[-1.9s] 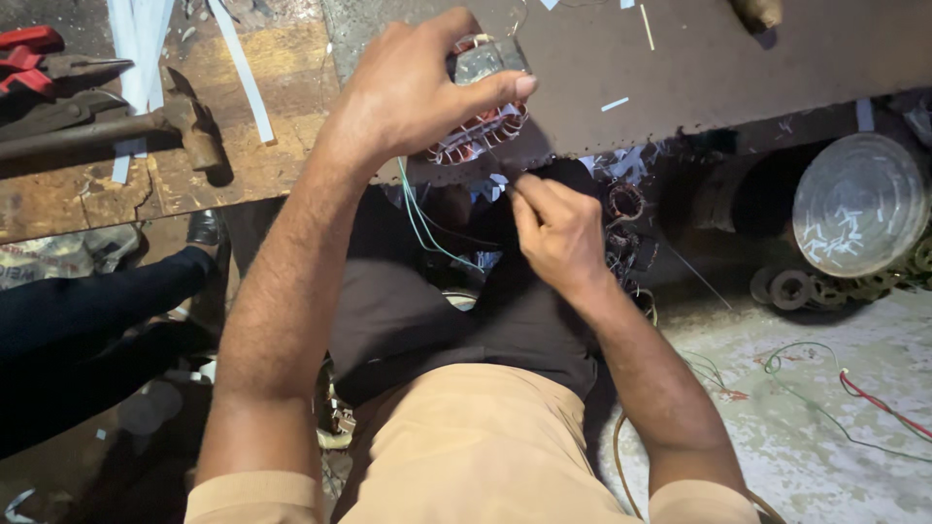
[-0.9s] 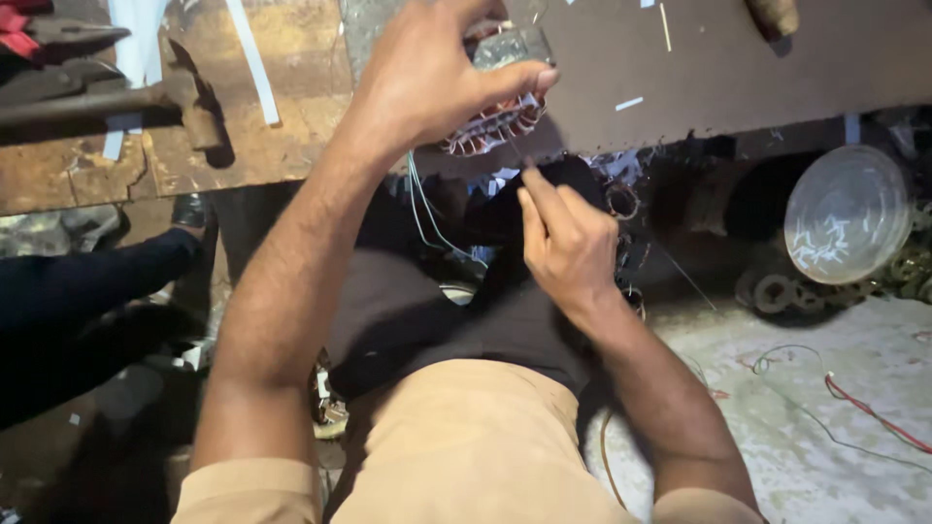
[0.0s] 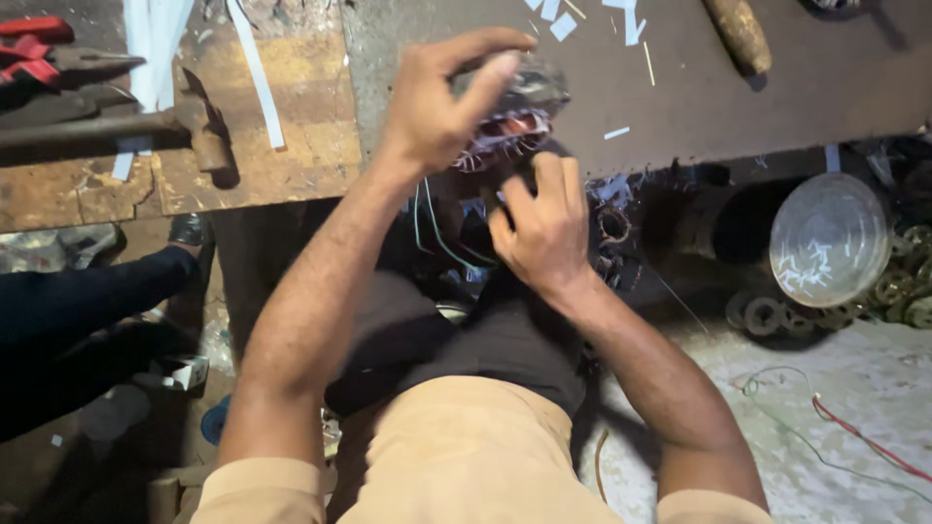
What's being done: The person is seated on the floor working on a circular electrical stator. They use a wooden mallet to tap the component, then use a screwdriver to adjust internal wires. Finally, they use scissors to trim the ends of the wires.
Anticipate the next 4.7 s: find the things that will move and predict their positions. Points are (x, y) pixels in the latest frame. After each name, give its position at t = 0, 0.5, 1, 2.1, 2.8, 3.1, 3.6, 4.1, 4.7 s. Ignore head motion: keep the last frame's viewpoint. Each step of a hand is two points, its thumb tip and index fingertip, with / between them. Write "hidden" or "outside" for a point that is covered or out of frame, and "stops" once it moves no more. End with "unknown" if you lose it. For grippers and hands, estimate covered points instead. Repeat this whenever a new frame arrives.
copper-wound stator with lead wires: (510, 108) (531, 86) (530, 93) (539, 108) (536, 105) (536, 106) (544, 114) (550, 117) (551, 126)
thin screwdriver: (517, 179) (522, 184) (528, 189) hidden (532, 185) (530, 185) (534, 192) (539, 198) hidden
left hand: (508, 61)/(522, 39) (549, 36)/(541, 26) (563, 44)/outside (578, 61)/(557, 9) (584, 60)/(569, 3) (585, 63)/(568, 12) (593, 75)/(585, 14) (603, 81)/(596, 18) (611, 88)/(605, 22)
right hand: (491, 195)/(506, 198) (453, 197)/(502, 221) (478, 241)/(528, 262) (456, 178)/(499, 216) (478, 235)/(526, 261) (469, 241)/(521, 267) (478, 202)/(517, 233) (489, 237)/(535, 268) (490, 201)/(534, 233)

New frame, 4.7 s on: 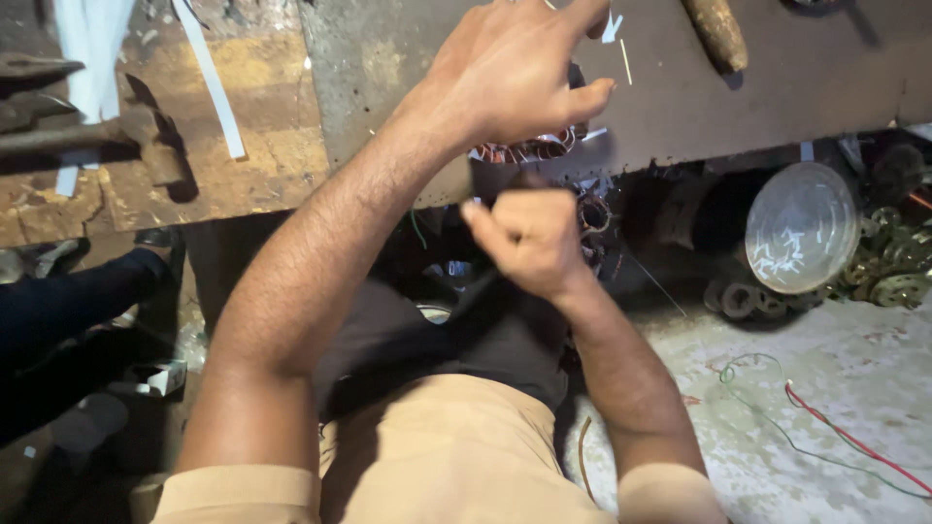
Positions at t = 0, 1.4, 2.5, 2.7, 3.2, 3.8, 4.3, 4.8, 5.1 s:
copper-wound stator with lead wires: (533, 128) (538, 132) (535, 135) (535, 135) (526, 141) (515, 120) (522, 122) stops
thin screwdriver: hidden hidden (531, 193) (528, 212) (519, 257) (498, 216) (506, 218) stops
left hand: (594, 88)/(586, 18) (609, 117)/(570, 81) (612, 125)/(568, 93) (610, 124)/(567, 93) (561, 116)/(574, 66) (560, 55)/(543, 52) (566, 68)/(547, 65) (575, 65)/(547, 66) (586, 70)/(555, 69)
right hand: (471, 207)/(518, 239) (482, 194)/(516, 235) (478, 231)/(524, 262) (467, 203)/(502, 235) (473, 301)/(518, 330) (470, 257)/(508, 286) (450, 213)/(491, 254) (464, 265)/(515, 297) (471, 262)/(516, 292)

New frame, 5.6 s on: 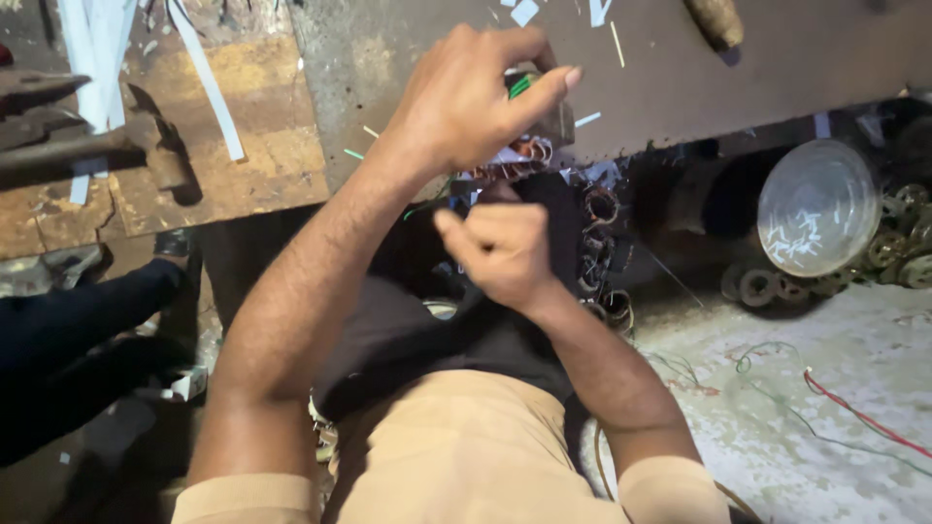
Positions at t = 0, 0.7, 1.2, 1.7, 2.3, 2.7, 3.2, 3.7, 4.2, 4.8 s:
copper-wound stator with lead wires: (521, 125) (524, 127) (529, 130) (530, 133) (527, 138) (530, 143) (514, 141) (519, 146) (527, 149) (517, 133)
left hand: (574, 78)/(545, 76) (590, 70)/(553, 73) (596, 78)/(559, 77) (605, 73)/(562, 75) (611, 82)/(561, 88) (617, 82)/(554, 94) (605, 83)/(540, 85) (608, 92)/(540, 96) (618, 98)/(552, 85) (531, 59)/(530, 74)
right hand: (447, 202)/(486, 239) (470, 254)/(520, 282) (459, 232)/(506, 262) (459, 248)/(506, 276) (474, 244)/(521, 272) (453, 209)/(493, 236) (458, 261)/(508, 292) (480, 246)/(524, 276) (453, 218)/(494, 246) (551, 317)/(574, 327)

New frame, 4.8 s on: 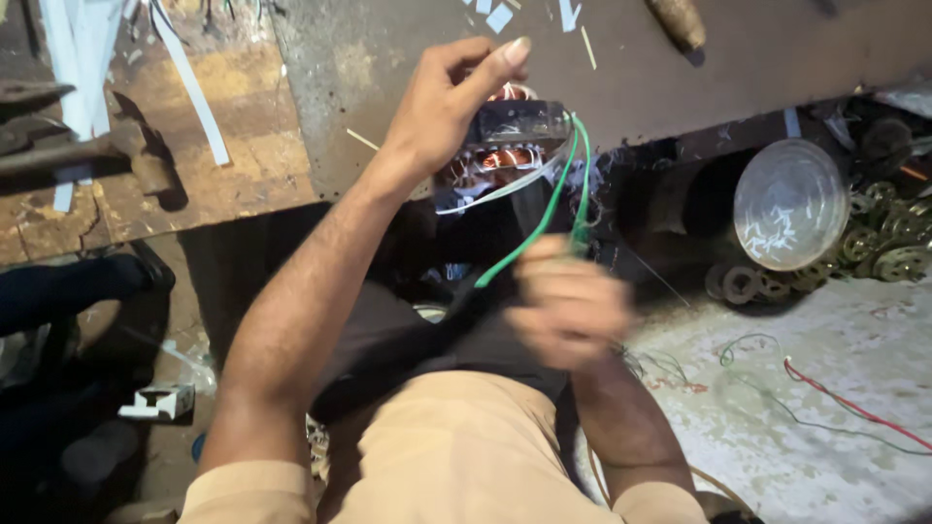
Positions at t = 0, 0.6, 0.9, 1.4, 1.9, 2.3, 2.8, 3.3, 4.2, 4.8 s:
copper-wound stator with lead wires: (507, 134) (463, 121) (449, 120) (458, 124) (459, 131) (466, 131) (471, 128) (474, 129) (486, 135) (500, 132)
thin screwdriver: hidden (461, 206) (457, 213) (462, 214) (466, 216) (462, 213) (466, 215) (470, 216) (485, 218) (488, 214)
left hand: (518, 62)/(518, 77) (484, 89)/(477, 63) (467, 88)/(466, 67) (473, 102)/(471, 76) (487, 104)/(479, 82) (492, 104)/(486, 83) (497, 96)/(490, 77) (505, 102)/(497, 84) (520, 105)/(509, 91) (543, 122)/(525, 98)
right hand: (544, 310)/(567, 321) (433, 256)/(478, 280) (465, 250)/(491, 277) (390, 220)/(436, 248) (430, 269)/(478, 290) (431, 263)/(472, 286) (398, 230)/(448, 254) (438, 263)/(483, 287) (450, 263)/(494, 289) (431, 225)/(474, 251)

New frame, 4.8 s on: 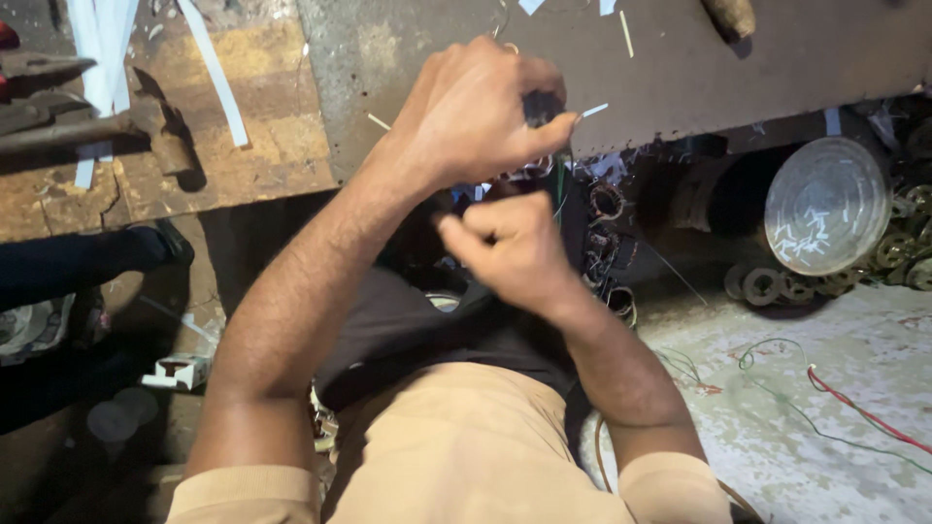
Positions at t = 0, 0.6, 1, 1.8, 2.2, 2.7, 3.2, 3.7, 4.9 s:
copper-wound stator with lead wires: (524, 134) (522, 141) (523, 141) (534, 140) (530, 146) (516, 149) (515, 148) (515, 149) (523, 161)
right hand: (449, 226)/(491, 255) (477, 256)/(526, 283) (475, 269)/(522, 296) (456, 235)/(505, 264) (443, 223)/(477, 246) (462, 263)/(510, 290) (471, 247)/(515, 276) (440, 219)/(477, 248) (439, 218)/(467, 241)

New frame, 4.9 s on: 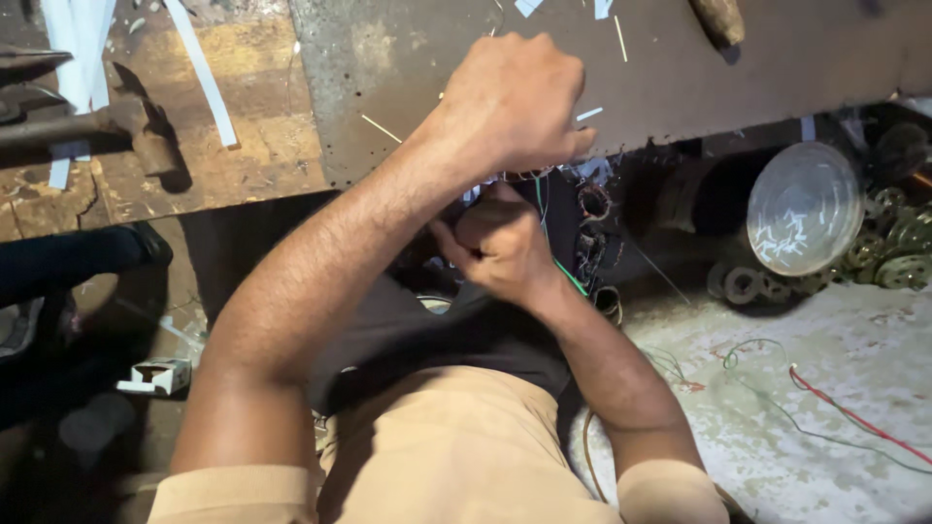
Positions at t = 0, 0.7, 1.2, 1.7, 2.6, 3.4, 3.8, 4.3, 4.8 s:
copper-wound stator with lead wires: (521, 160) (501, 135) (479, 107) (483, 110) (475, 114) (483, 118) (465, 107) (468, 112) (472, 114)
thin screwdriver: hidden (574, 244) (497, 270) (489, 201) (483, 207) (481, 218) (481, 224) (485, 230) (490, 228)
left hand: (579, 132)/(538, 108) (500, 92)/(515, 78) (509, 52)/(487, 31) (502, 63)/(503, 42) (484, 84)/(490, 59) (496, 95)/(499, 50) (473, 87)/(456, 49) (481, 100)/(464, 62) (487, 110)/(462, 73)
right hand: (437, 218)/(465, 241) (556, 287)/(577, 318) (555, 267)/(551, 315) (493, 248)/(520, 270) (479, 259)/(518, 279) (401, 222)/(456, 242) (442, 287)/(498, 306) (450, 293)/(499, 313) (456, 293)/(511, 311)

